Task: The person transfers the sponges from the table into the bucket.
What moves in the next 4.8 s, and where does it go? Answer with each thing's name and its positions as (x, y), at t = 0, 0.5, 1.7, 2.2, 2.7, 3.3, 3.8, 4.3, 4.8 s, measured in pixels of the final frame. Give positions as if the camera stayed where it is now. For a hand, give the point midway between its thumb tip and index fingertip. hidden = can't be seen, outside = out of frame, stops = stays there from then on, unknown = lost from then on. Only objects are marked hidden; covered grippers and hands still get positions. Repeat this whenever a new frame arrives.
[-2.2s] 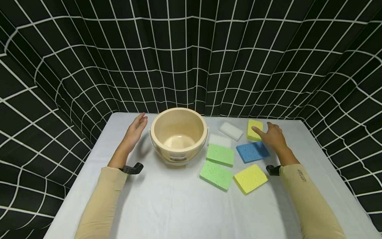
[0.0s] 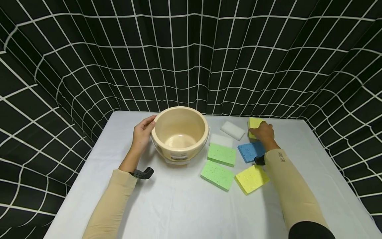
yellow sponge: (256, 127) (249, 118) (208, 107) (192, 113) (181, 121) (177, 131) (177, 134) (177, 138) (176, 139)
right hand: (260, 128) (255, 117) (215, 109) (198, 115) (188, 123) (184, 132) (182, 136) (183, 138) (181, 141)

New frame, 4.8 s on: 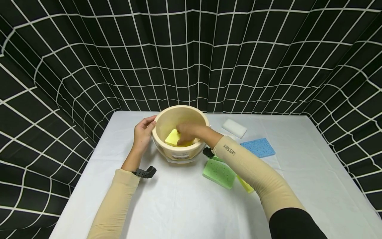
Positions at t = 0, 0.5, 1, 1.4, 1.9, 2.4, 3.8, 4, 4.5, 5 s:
blue sponge: (258, 149) (258, 149) (258, 149) (258, 149) (258, 149) (258, 149) (253, 150) (253, 150) (251, 141) (240, 127)
right hand: (183, 140) (181, 130) (198, 123) (219, 126) (239, 133) (248, 142) (255, 151) (255, 150) (252, 138) (240, 122)

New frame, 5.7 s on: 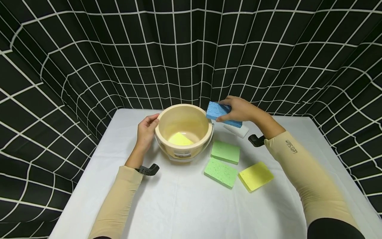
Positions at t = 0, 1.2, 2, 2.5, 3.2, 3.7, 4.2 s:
blue sponge: (224, 114) (186, 119) (183, 130) (183, 134) (183, 138) stops
right hand: (221, 112) (182, 118) (180, 131) (181, 135) (179, 135) (177, 128) (185, 108)

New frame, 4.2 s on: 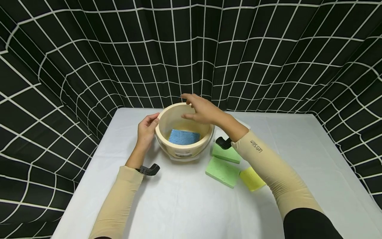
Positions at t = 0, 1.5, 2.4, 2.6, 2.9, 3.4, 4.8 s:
white sponge: (243, 125) (243, 125) (237, 125) (237, 125) (236, 123) (236, 121) (208, 101)
right hand: (185, 107) (240, 117) (239, 126) (239, 125) (239, 122) (240, 120) (210, 102)

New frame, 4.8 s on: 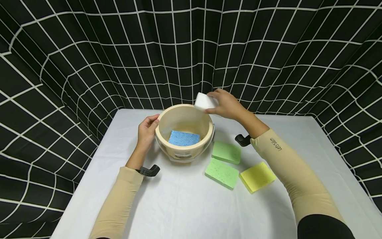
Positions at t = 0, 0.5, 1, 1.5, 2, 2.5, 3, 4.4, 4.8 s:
white sponge: (208, 103) (186, 118) (183, 125) (182, 129) (179, 137) stops
right hand: (209, 104) (188, 118) (183, 127) (182, 132) (185, 118) (210, 106) (221, 125) (220, 137) (220, 137)

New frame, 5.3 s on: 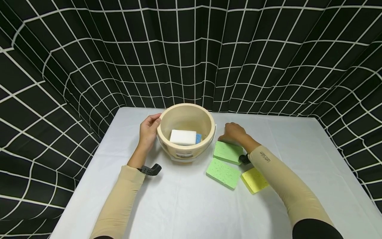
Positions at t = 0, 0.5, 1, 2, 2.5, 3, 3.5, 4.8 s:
white sponge: (230, 137) (229, 121) (215, 106) (186, 129) (187, 136) stops
green sponge: (228, 152) (228, 152) (228, 152) (228, 152) (228, 152) (228, 152) (228, 152) (233, 129)
right hand: (226, 137) (224, 115) (209, 102) (182, 134) (181, 130) (205, 122) (228, 134) (236, 127)

